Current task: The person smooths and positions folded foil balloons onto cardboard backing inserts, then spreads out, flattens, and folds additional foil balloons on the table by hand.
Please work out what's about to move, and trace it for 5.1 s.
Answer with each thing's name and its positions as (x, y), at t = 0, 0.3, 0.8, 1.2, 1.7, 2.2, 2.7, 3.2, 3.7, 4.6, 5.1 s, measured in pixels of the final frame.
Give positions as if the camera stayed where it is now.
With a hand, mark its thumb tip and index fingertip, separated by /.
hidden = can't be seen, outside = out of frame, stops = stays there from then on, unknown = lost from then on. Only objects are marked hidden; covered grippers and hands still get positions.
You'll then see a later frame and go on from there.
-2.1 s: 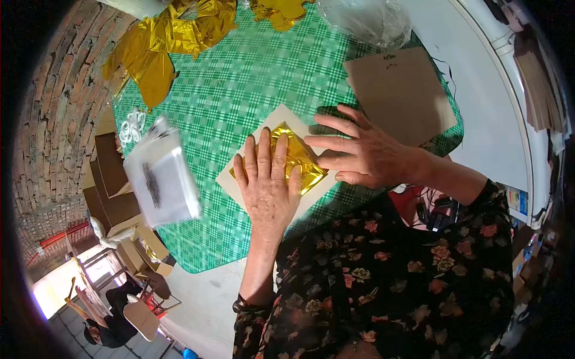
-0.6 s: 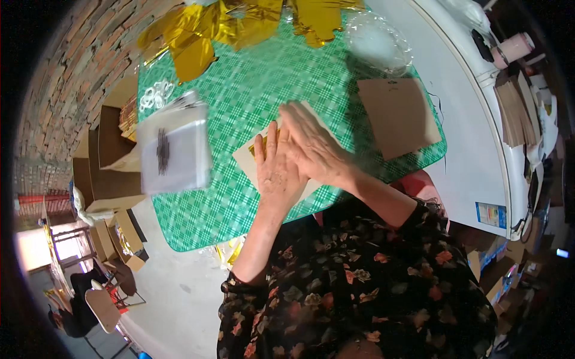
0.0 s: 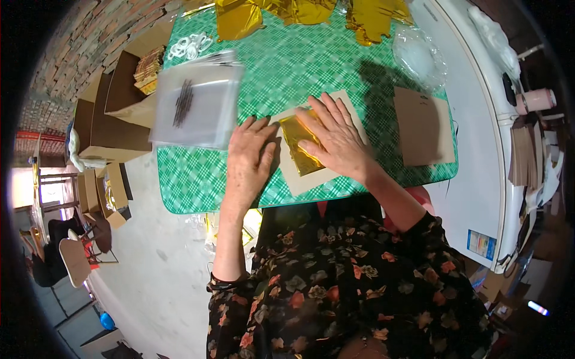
left hand: (271, 144)/(272, 127) (284, 155)/(284, 138) (290, 178)/(288, 154) (296, 182)/(292, 154) (306, 191)/(297, 151) (301, 194)/(297, 161) (294, 165)/(292, 136) (299, 166)/(289, 138) (296, 152)/(292, 138) (295, 153)/(296, 139) (298, 155)/(298, 138)
right hand: (305, 141)/(302, 108) (304, 144)/(300, 109) (304, 145)/(297, 111) (305, 146)/(297, 112) (304, 148)/(296, 115) (305, 157)/(294, 117) unknown

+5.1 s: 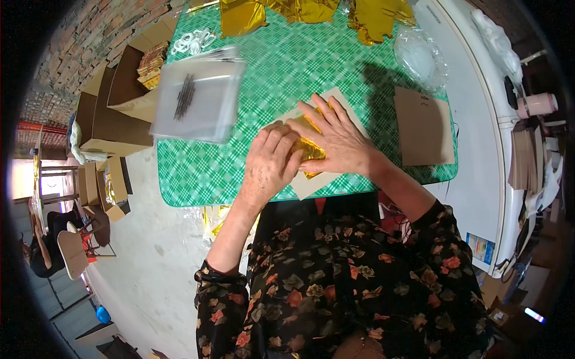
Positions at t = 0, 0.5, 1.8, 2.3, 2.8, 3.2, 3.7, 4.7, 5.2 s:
folded gold foil balloon: (309, 144) (314, 141) (323, 137) (322, 142) (331, 172) (327, 179) (342, 177) (348, 170) (360, 162)
cardboard backing insert: (315, 144) (318, 142) (321, 141) (320, 146) (326, 175) (323, 181) (341, 177) (346, 171) (359, 162)
clear plastic packaging sleeve: (198, 100) (198, 100) (198, 100) (198, 100) (198, 100) (198, 100) (198, 100) (212, 93) (231, 83)
left hand: (296, 151)/(296, 134) (329, 140)/(309, 99) (331, 146)/(319, 114) (330, 150)/(319, 119) (335, 180)/(330, 148) (337, 187)/(333, 155) (225, 105)/(208, 87) (193, 89)/(197, 94) (222, 78)/(213, 81)
right hand: (304, 166)/(293, 121) (306, 166)/(301, 111) (361, 164)/(371, 134) (360, 168)/(371, 140) (338, 214)/(333, 206) (328, 207)/(329, 185) (345, 209)/(346, 190) (344, 207)/(351, 182) (362, 201)/(367, 178)

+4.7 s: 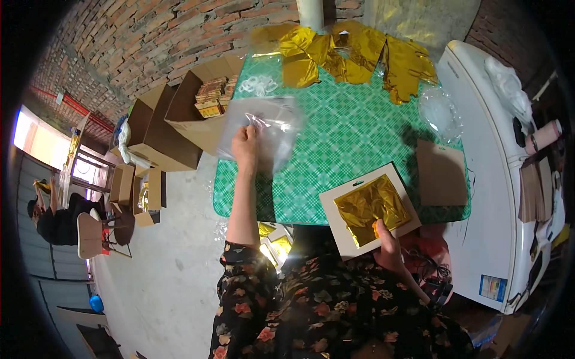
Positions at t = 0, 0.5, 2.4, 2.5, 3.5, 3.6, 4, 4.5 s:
folded gold foil balloon: (372, 209) (383, 202) (383, 206) (383, 206) (378, 205) (376, 206) (369, 202) (370, 197)
cardboard backing insert: (370, 210) (382, 202) (384, 210) (384, 209) (380, 208) (378, 209) (372, 204) (373, 198)
clear plastic packaging sleeve: (263, 134) (284, 127) (340, 167) (340, 167) (336, 168) (336, 168) (338, 158) (351, 155)
left hand: (248, 128)/(250, 133) (278, 122)/(270, 124) (369, 180)/(363, 174) (368, 179)/(362, 174) (366, 177)/(361, 174) (366, 178)/(361, 174) (364, 174)/(362, 164) (374, 176)/(370, 167)
right hand: (367, 242)/(374, 219) (383, 236)/(387, 214) (387, 230)/(385, 213) (388, 228)/(384, 213) (386, 210)/(377, 202) (384, 211)/(376, 203) (377, 211)/(370, 198) (375, 206)/(369, 193)

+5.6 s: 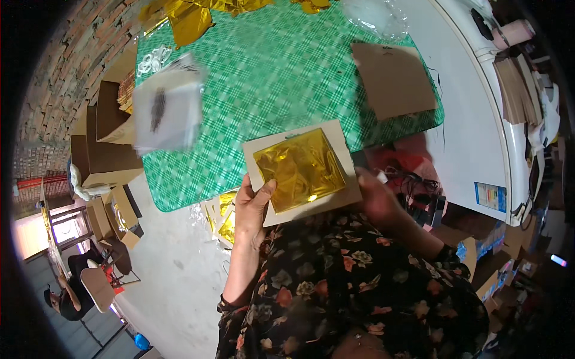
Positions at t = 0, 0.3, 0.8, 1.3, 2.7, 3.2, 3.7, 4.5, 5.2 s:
folded gold foil balloon: (299, 171) (308, 186) (308, 190) (306, 189) (276, 160) (276, 163) (284, 156) (287, 158) (290, 164)
cardboard backing insert: (302, 172) (310, 190) (309, 194) (308, 192) (282, 161) (282, 165) (290, 159) (293, 161) (298, 167)
clear plastic packaging sleeve: (300, 167) (309, 183) (308, 189) (306, 187) (280, 159) (281, 162) (288, 157) (291, 159) (297, 164)
thin clear straw: hidden hidden hidden hidden hidden hidden (339, 127) (329, 138) (332, 150)
left hand: (274, 182)/(265, 164) (274, 189)/(267, 176) (273, 211)/(274, 201) (271, 213)/(270, 196) (262, 194)/(257, 179) (260, 199)/(255, 186) (263, 191)/(260, 177) (263, 192)/(264, 181) (265, 195)/(265, 183)
right hand: (356, 181)/(341, 171) (355, 179)/(343, 173) (355, 179)/(346, 182) (354, 187)/(343, 181) (373, 37)/(373, 36) (371, 14)/(368, 15) (356, 130)/(353, 120) (348, 148)/(344, 134) unknown

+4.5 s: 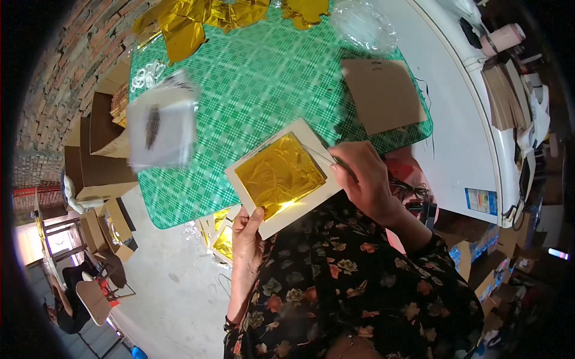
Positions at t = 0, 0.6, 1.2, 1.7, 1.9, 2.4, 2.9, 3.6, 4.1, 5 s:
folded gold foil balloon: (280, 175) (284, 180) (285, 179) (280, 181) (272, 182) (264, 184) (268, 179) (273, 178) (275, 182) (279, 178)
cardboard backing insert: (287, 178) (292, 182) (292, 181) (287, 183) (279, 184) (272, 185) (275, 181) (281, 180) (280, 186) (285, 181)
clear plastic packaging sleeve: (285, 176) (291, 180) (291, 179) (285, 181) (278, 182) (270, 183) (273, 179) (278, 177) (279, 183) (284, 178)
small pink thermos cup: (488, 45) (488, 45) (488, 45) (488, 45) (488, 49) (484, 46) (473, 19) (420, 302) hidden hidden
left hand: (258, 208)/(259, 197) (260, 211)/(260, 199) (261, 208)/(259, 198) (258, 206)/(253, 210) (250, 212)/(247, 208) (247, 215)/(243, 209) (247, 211)/(246, 210) (252, 210)/(256, 202) (251, 212)/(253, 204) (254, 206)/(254, 198)
right hand: (340, 165)/(336, 153) (445, 358)/outside (435, 328)/outside (486, 41)/(498, 46) (486, 44)/(501, 53) (481, 41)/(492, 48) (468, 23)/(477, 18) (439, 322)/(423, 280) unknown

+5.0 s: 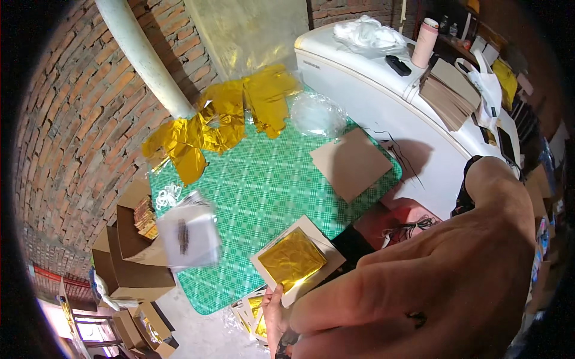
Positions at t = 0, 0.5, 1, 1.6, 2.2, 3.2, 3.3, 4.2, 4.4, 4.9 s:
folded gold foil balloon: (292, 259) (291, 258) (291, 256) (290, 253) (291, 251) (277, 271) (278, 269) (289, 261) (293, 266) (300, 271)
cardboard backing insert: (297, 260) (296, 258) (296, 256) (295, 252) (294, 250) (282, 271) (283, 270) (294, 260) (298, 266) (304, 272)
clear plastic packaging sleeve: (296, 258) (294, 256) (294, 254) (293, 251) (293, 249) (281, 270) (282, 268) (292, 259) (296, 265) (302, 271)
thin clear straw: hidden hidden hidden hidden hidden hidden hidden (316, 239) (322, 246) (326, 253)
left hand: (278, 286)/(277, 280) (279, 284)/(280, 279) (278, 283)/(281, 283) (276, 278)/(281, 275) (260, 270)/(263, 266) (257, 296)/(262, 293) (259, 295)/(264, 292) (279, 289)/(280, 290) (282, 292)/(281, 297) (286, 307)/(283, 292)
right hand: (372, 326)/(321, 325) outside outside/(232, 327) (264, 338)/(264, 296) outside (399, 57)/(413, 44) (402, 58)/(415, 46) (380, 134)/(370, 130) (357, 257)/(347, 246) (350, 266)/(340, 259)

